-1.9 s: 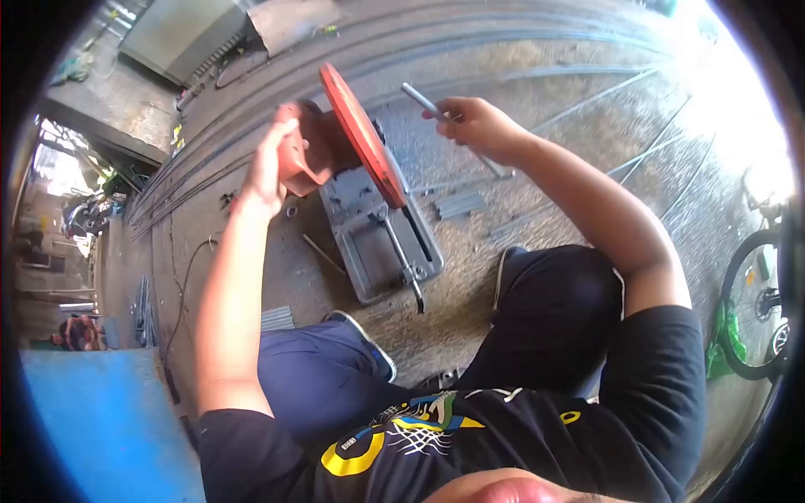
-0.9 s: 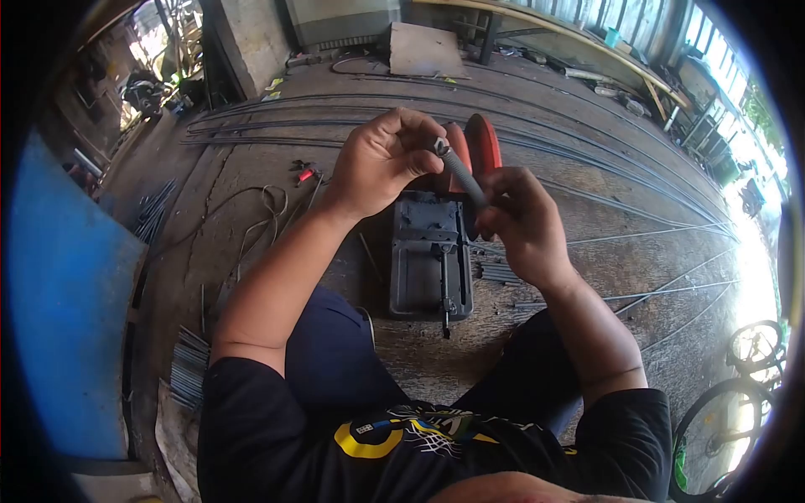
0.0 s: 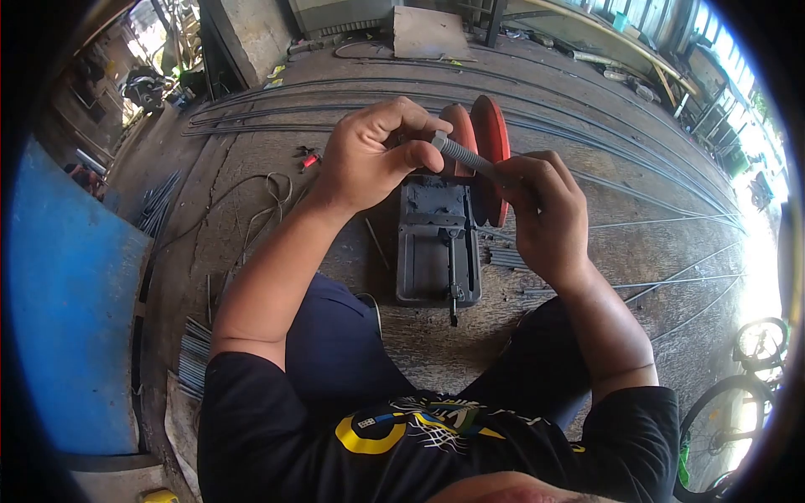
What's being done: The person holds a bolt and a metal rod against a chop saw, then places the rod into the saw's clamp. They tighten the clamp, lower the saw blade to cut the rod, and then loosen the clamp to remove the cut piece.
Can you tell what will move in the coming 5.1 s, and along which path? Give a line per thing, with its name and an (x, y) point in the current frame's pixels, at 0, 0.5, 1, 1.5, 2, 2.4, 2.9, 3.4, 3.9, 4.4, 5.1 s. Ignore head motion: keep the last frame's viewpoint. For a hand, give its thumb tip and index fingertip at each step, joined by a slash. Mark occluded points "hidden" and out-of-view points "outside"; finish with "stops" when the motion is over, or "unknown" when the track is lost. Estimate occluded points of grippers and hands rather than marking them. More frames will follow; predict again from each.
threaded steel rod: (509, 181) (514, 176) (517, 182) (514, 186) (513, 196) (507, 204) (507, 205) (520, 194) (527, 189) stops
steel hex nut: (439, 141) (444, 140) (450, 138) (451, 144) (461, 153) (463, 147) (468, 140) (464, 143) (469, 147) (465, 152) (474, 135)
left hand: (443, 167)/(444, 136) (452, 170)/(448, 133) (458, 154)/(456, 132) (455, 167)/(456, 135) (471, 179)/(475, 148) (473, 166)/(477, 145) (465, 152)/(478, 135) (469, 165)/(468, 133) (476, 170)/(470, 142) (473, 174)/(465, 143) (472, 148)/(467, 129)
right hand: (512, 188)/(506, 165) (527, 189)/(515, 170) (532, 195)/(520, 171) (526, 200)/(517, 171) (501, 205)/(508, 179) (499, 200)/(496, 190) (499, 194)/(498, 192) (508, 196)/(517, 184) (519, 194)/(526, 184) (519, 190)/(528, 181) (513, 190)/(523, 177)

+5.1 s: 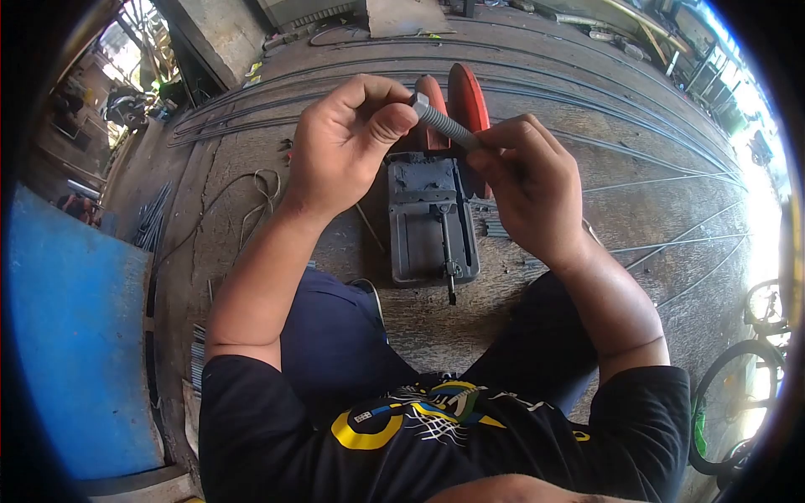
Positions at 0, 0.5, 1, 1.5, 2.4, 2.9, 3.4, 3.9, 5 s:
threaded steel rod: (488, 152) (486, 167) (477, 169) (490, 160) (491, 161) (489, 165) (489, 163) (496, 160) (495, 160)
steel hex nut: (418, 103) (433, 99) (409, 110) hidden hidden (411, 132) (419, 135) (420, 136) (431, 135)
left hand: (412, 118)/(413, 98) (376, 85)/(366, 64) (421, 126)/(437, 103) (422, 167)/(384, 159) (417, 138)/(399, 146) (413, 146)/(406, 109) (418, 160)/(429, 124) (392, 164)/(402, 97) (418, 169)/(436, 128)
right hand: (477, 158)/(486, 143) (480, 168)/(475, 157) (461, 178)/(469, 159) (485, 164)/(484, 147) (483, 168)/(477, 150) (482, 168)/(480, 149) (483, 170)/(478, 150) (488, 167)/(486, 147) (485, 167)/(486, 147)

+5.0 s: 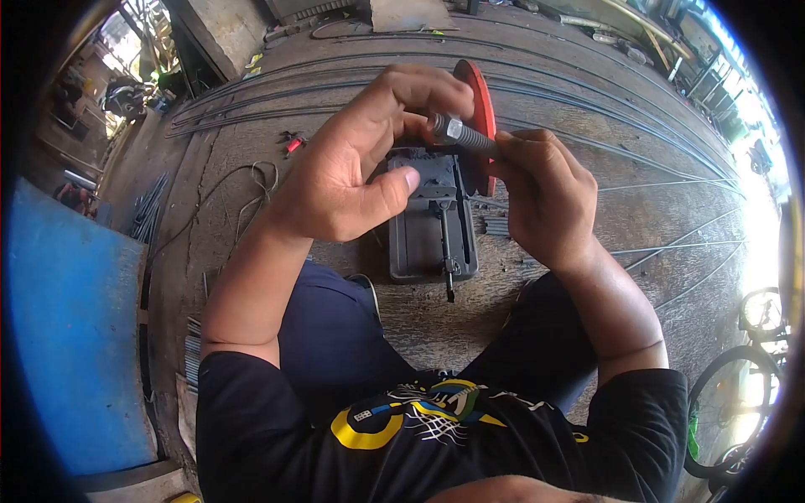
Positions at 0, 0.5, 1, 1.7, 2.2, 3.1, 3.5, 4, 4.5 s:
steel hex nut: (449, 128) (445, 133) (439, 132) (436, 125) (437, 125) (441, 128) (442, 129) (437, 129) (432, 128)
left hand: (434, 163)/(456, 121) (451, 161)/(453, 114) (446, 143)/(448, 114) (447, 153)/(435, 100) (444, 138)/(446, 114) (441, 145)/(425, 125) (456, 140)/(443, 118) (448, 111)/(430, 146) (436, 105)/(423, 142)
right hand: (498, 164)/(501, 143) (498, 164)/(502, 142) (494, 168)/(497, 148) (490, 167)/(496, 146) (490, 162)/(501, 144) (503, 148)/(506, 132) (498, 147)/(501, 127) (505, 143)/(499, 129) (500, 148)/(489, 125)

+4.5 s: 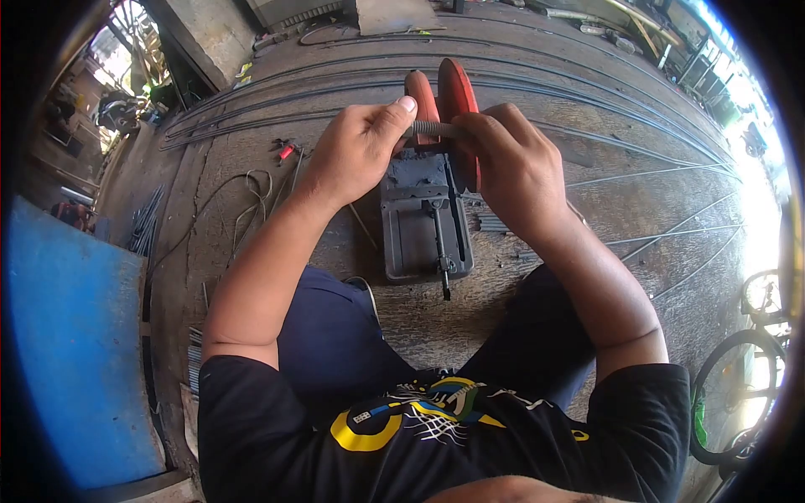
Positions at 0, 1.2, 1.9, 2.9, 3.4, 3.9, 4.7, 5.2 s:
threaded steel rod: (485, 136) (487, 152) (478, 146) (486, 154) (488, 155) (484, 159) (480, 173) (486, 169)
steel hex nut: (410, 128) hidden (414, 96) (427, 126) (437, 114) (430, 113) (420, 130) (434, 118)
left hand: (412, 105)/(403, 142) (419, 108)/(417, 144) (421, 111)/(420, 92) (422, 140)/(433, 114) (430, 131)/(441, 105) (417, 114)/(425, 86) (434, 152)/(459, 73) (430, 134)/(428, 86)
right hand: (478, 142)/(464, 120) (474, 147)/(479, 135) (451, 153)/(467, 140) (458, 160)/(485, 151) (460, 155)/(482, 150) (452, 163)/(475, 149) (442, 188)/(463, 157) (450, 179)/(473, 147)

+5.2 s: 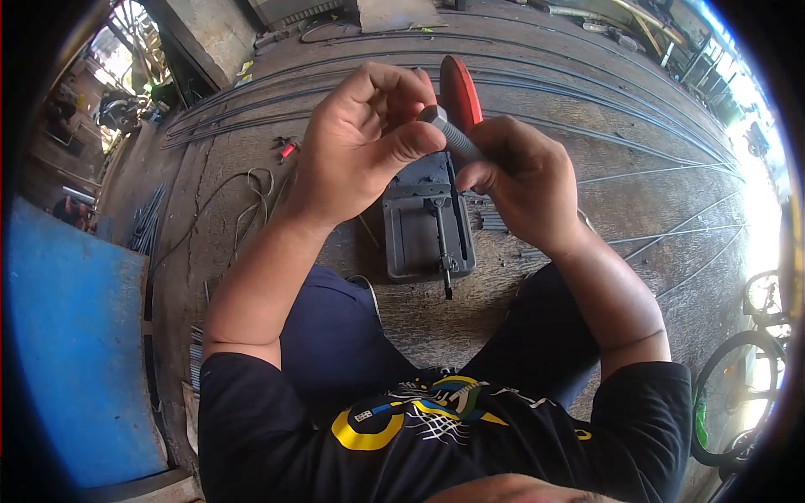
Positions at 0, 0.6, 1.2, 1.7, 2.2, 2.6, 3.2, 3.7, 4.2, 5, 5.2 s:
threaded steel rod: (488, 170) (484, 179) (469, 179) (458, 156) (453, 156) (450, 160) (480, 147) (468, 129) (484, 123) (495, 119) (482, 119)
steel hex nut: (434, 118) (436, 131) (435, 113) (407, 89) (420, 93) (409, 101) (397, 114) (390, 122) (380, 110) (368, 95) (374, 89)
left hand: (431, 136)/(428, 85) (428, 141)/(438, 58) (431, 124)/(430, 80) (387, 87)/(399, 52) (403, 102)/(418, 54) (396, 113)/(420, 52) (408, 121)/(412, 75) (399, 105)/(383, 120) (412, 115)/(391, 118) (370, 79)/(370, 113) (360, 87)/(381, 86)
right hand: (451, 180)/(475, 148) (455, 185)/(469, 157) (450, 177)/(450, 159) (438, 167)/(459, 157) (452, 148)/(437, 158) (453, 153)/(433, 168) (470, 151)/(467, 134) (483, 137)/(482, 129) (493, 128)/(491, 117) (491, 129)/(501, 110) (481, 131)/(484, 116)

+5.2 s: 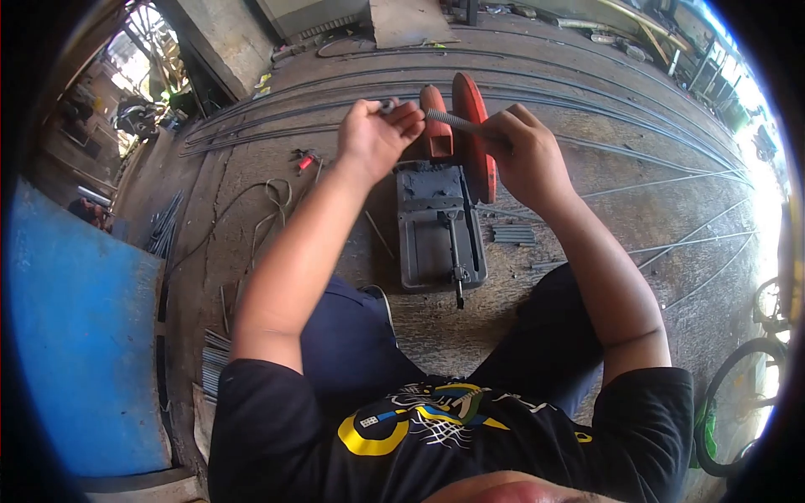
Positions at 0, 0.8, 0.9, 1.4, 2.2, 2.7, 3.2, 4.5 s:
threaded steel rod: (488, 133) (507, 128) (467, 135) (407, 141) (268, 216) (301, 265) (297, 263) hidden
steel hex nut: (390, 106) (394, 164) (401, 164) hidden hidden hidden hidden hidden
left hand: (377, 103)/(396, 102) (346, 164)/(384, 141) (353, 166)/(390, 144) (373, 143)/(382, 138) (262, 208)/(266, 216) (293, 273)/(286, 268) (295, 274)/(289, 267) (324, 236)/(326, 242)
right hand: (487, 144)/(490, 130) (524, 98)/(523, 103) (504, 117)/(493, 125) (423, 135)/(413, 148) (278, 228)/(280, 214) (307, 259)/(307, 255) (307, 261)/(304, 259) (325, 231)/(328, 238)

